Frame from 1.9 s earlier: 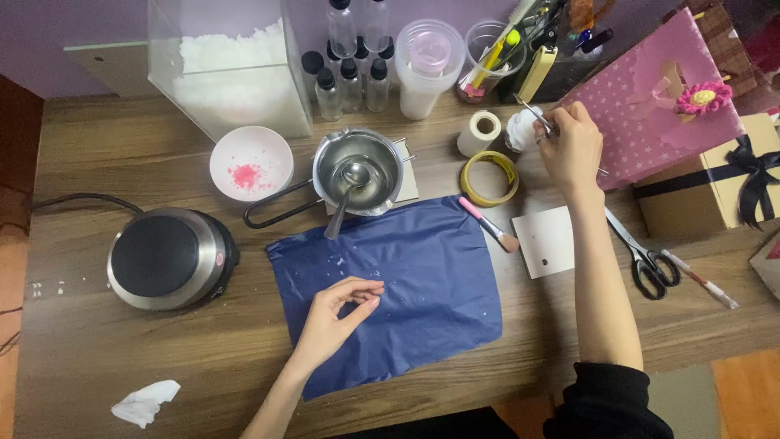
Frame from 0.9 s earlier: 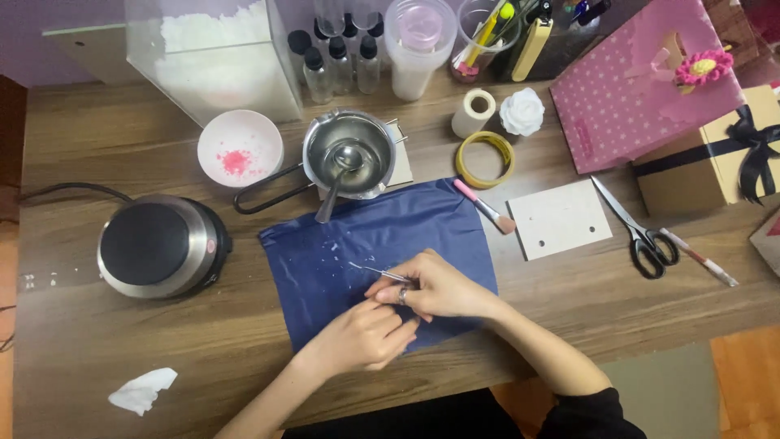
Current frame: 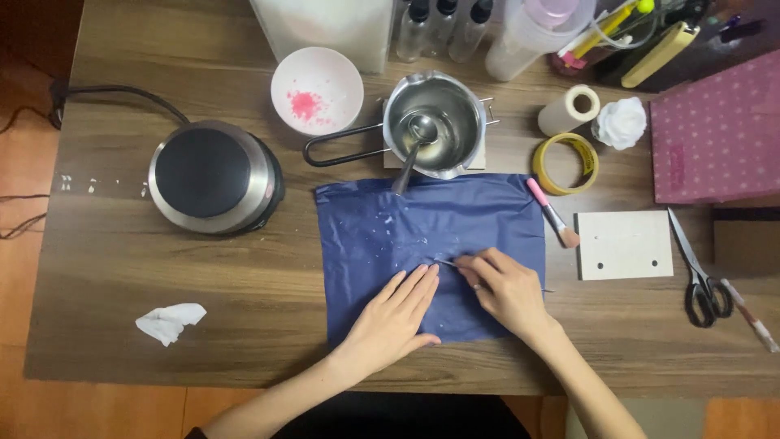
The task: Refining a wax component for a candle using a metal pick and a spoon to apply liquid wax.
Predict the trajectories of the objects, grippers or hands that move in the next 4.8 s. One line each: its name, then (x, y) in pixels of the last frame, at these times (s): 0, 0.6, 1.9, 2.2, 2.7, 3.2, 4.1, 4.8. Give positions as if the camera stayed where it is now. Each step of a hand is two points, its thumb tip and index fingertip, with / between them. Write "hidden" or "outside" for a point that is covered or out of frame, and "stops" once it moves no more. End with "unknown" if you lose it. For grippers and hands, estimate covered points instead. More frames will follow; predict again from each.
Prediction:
thin metal pick: (469, 270) (455, 260) (479, 244) (486, 256) (483, 257) (475, 252) (468, 250) (473, 244)
blue plastic sheet: (433, 260) (433, 260) (449, 263) (451, 264) (450, 263) (449, 265) (450, 265) (454, 277)
left hand: (441, 340)/(436, 277) (436, 334)/(437, 278) (423, 263)/(426, 219) (428, 278)/(425, 219) (427, 277)/(425, 217) (424, 280)/(428, 214) (407, 275)/(404, 215) (422, 286)/(431, 241)
right hand: (466, 269)/(457, 262) (456, 259)/(445, 257) (472, 242)/(473, 246) (470, 257)/(474, 259) (465, 255)/(465, 259) (456, 252)/(461, 257) (445, 251)/(446, 251) (466, 240)/(466, 239)

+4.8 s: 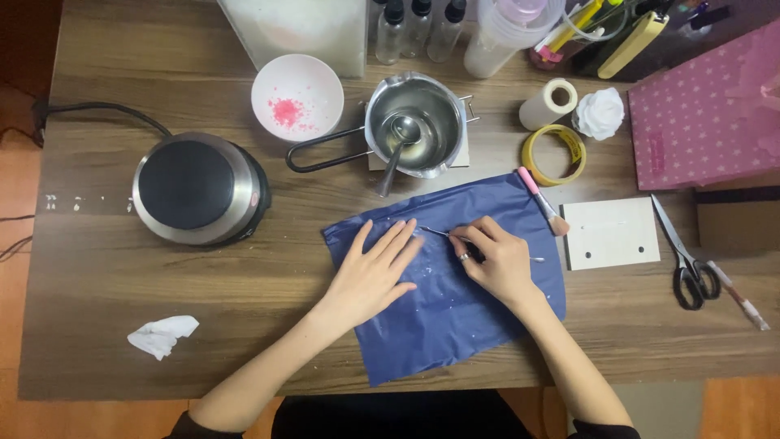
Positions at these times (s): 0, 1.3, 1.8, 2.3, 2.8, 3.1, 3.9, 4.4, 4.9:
thin metal pick: (463, 240) (465, 221) (463, 221) (465, 221) (466, 225) (468, 240) (494, 242) (487, 244) (458, 242)
left hand: (415, 285)/(421, 240) (414, 287)/(429, 244) (413, 288)/(428, 244) (413, 287)/(429, 245) (413, 288)/(432, 252) (409, 261)/(402, 244) (432, 150)/(429, 153) (437, 123)/(429, 125) (412, 276)/(406, 224)
right hand: (456, 237)/(455, 236) (446, 226)/(454, 226) (443, 231)/(454, 228) (447, 228)/(451, 226) (447, 231)/(451, 228) (451, 245)/(452, 243) (474, 242)/(477, 237) (474, 242)/(475, 240) (448, 242)/(449, 239)

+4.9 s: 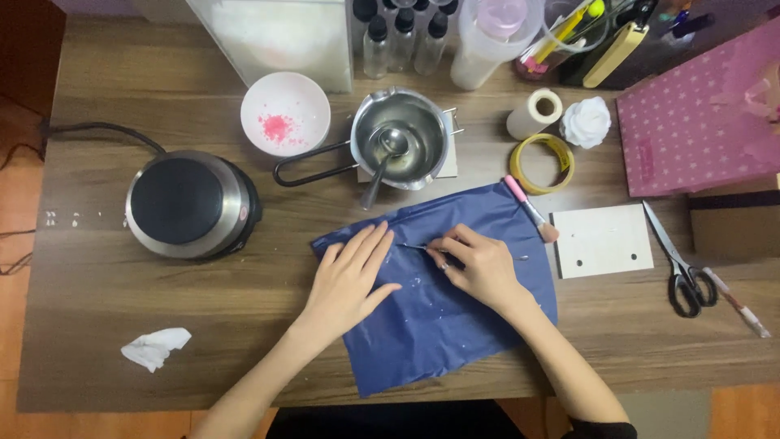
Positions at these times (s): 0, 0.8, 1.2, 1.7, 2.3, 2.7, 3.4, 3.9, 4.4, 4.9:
thin metal pick: (445, 251) (451, 252) (447, 258) (444, 257) (441, 255) (440, 255) (436, 255) (440, 254) (442, 267) (438, 266)
left hand: (400, 286)/(392, 235) (395, 282)/(398, 243) (396, 282)/(397, 245) (396, 282)/(396, 247) (396, 281)/(395, 241) (397, 281)/(393, 240) (396, 282)/(392, 243) (393, 261)/(393, 243) (394, 284)/(389, 253) (394, 281)/(388, 256)
right hand: (435, 251)/(435, 249) (443, 250)/(442, 251) (437, 256)/(440, 259) (435, 255)/(438, 258) (430, 252)/(432, 255) (430, 252)/(431, 254) (426, 252)/(428, 254) (430, 252)/(429, 251) (432, 262)/(434, 266) (426, 263)/(432, 268)

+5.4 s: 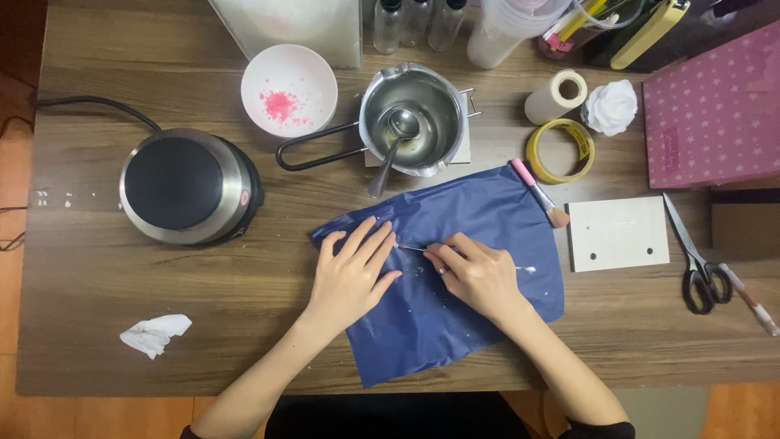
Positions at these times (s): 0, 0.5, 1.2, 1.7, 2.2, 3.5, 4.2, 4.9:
thin metal pick: (445, 254) (442, 253) (441, 252) (438, 254) (440, 251) (479, 250) (446, 252) (442, 250)
left hand: (401, 272)/(395, 241) (402, 272)/(394, 241) (403, 272)/(394, 240) (403, 272)/(393, 237) (399, 261)/(392, 241) (431, 143)/(413, 149) (395, 273)/(386, 240) (395, 277)/(390, 236)
right hand: (433, 251)/(437, 253) (431, 252)/(434, 252) (428, 250)/(431, 252) (426, 250)/(428, 252) (427, 248)/(428, 249) (462, 245)/(464, 246) (434, 247)/(442, 258) (429, 246)/(434, 252)

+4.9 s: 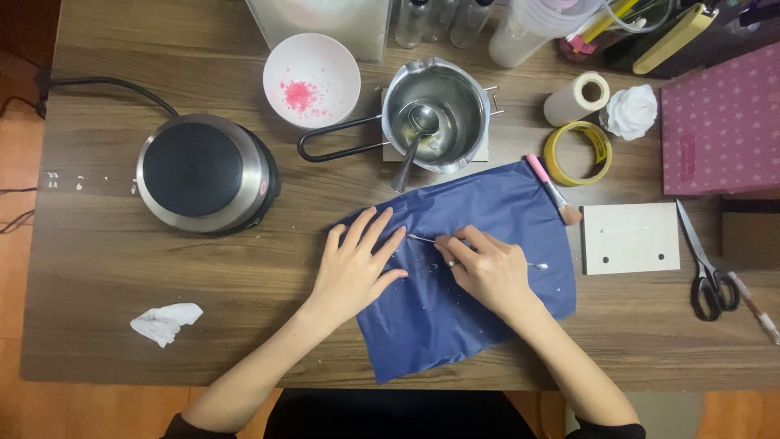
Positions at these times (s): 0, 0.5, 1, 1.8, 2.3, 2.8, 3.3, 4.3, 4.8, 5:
thin metal pick: (457, 248) (455, 244) (453, 243) (449, 244) (447, 246) (447, 246) (514, 236) (530, 218) stops
left hand: (408, 273)/(404, 232) (409, 273)/(403, 232) (408, 274)/(403, 232) (409, 274)/(397, 236) (411, 273)/(398, 235) (398, 247)/(396, 237) (436, 203)/(445, 202) (438, 276)/(434, 262) (441, 267)/(438, 271) (441, 266)/(438, 267)
right hand: (444, 243)/(449, 250) (442, 241)/(445, 246) (441, 240)/(441, 240) (437, 241)/(438, 244) (432, 243)/(433, 245) (431, 244)/(432, 245) (492, 230)/(496, 228) (489, 244)/(510, 197) stops

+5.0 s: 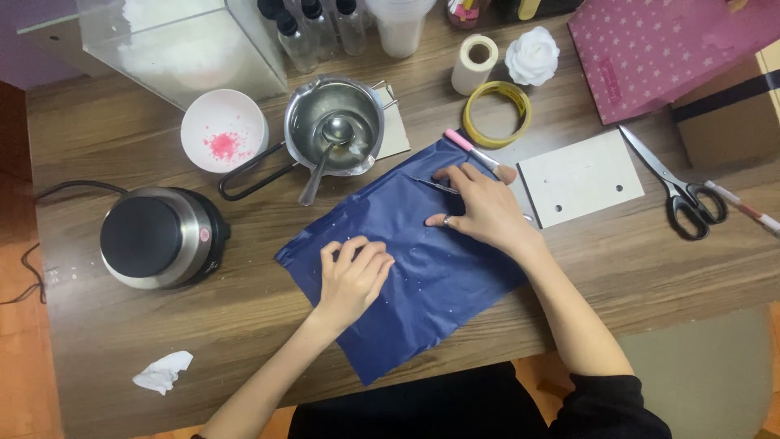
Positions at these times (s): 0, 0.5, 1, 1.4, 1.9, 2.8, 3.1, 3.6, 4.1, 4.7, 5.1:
thin metal pick: (457, 191) (457, 197) (451, 194) (445, 196) (435, 196) (429, 218) stops
blue plastic sheet: (406, 254) (404, 256) (406, 259) (401, 261) (392, 271) (374, 269) (368, 287) stops
metal spoon: (323, 159) (323, 159) (323, 159) (323, 159) (323, 159) (330, 156) (348, 142) (367, 131) (371, 132) (387, 131) (440, 192)
left hand: (390, 259)/(388, 261) (334, 122)/(321, 128) (344, 129)/(342, 124) (404, 306)/(405, 262) (366, 324)/(368, 272) (345, 280)/(342, 280) (336, 268)/(350, 258) (322, 240)/(327, 237) (321, 241)/(327, 237) (324, 243)/(325, 239) (376, 324)/(369, 269)
right hand: (426, 224)/(436, 178) (426, 230)/(437, 180) (428, 242)/(434, 183) (420, 246)/(430, 181) (441, 189)/(438, 189) (317, 190)/(314, 184) (357, 134)/(354, 140) (400, 119)/(387, 125) (399, 125)/(388, 129) (437, 129)/(423, 130) (497, 187)/(478, 190)

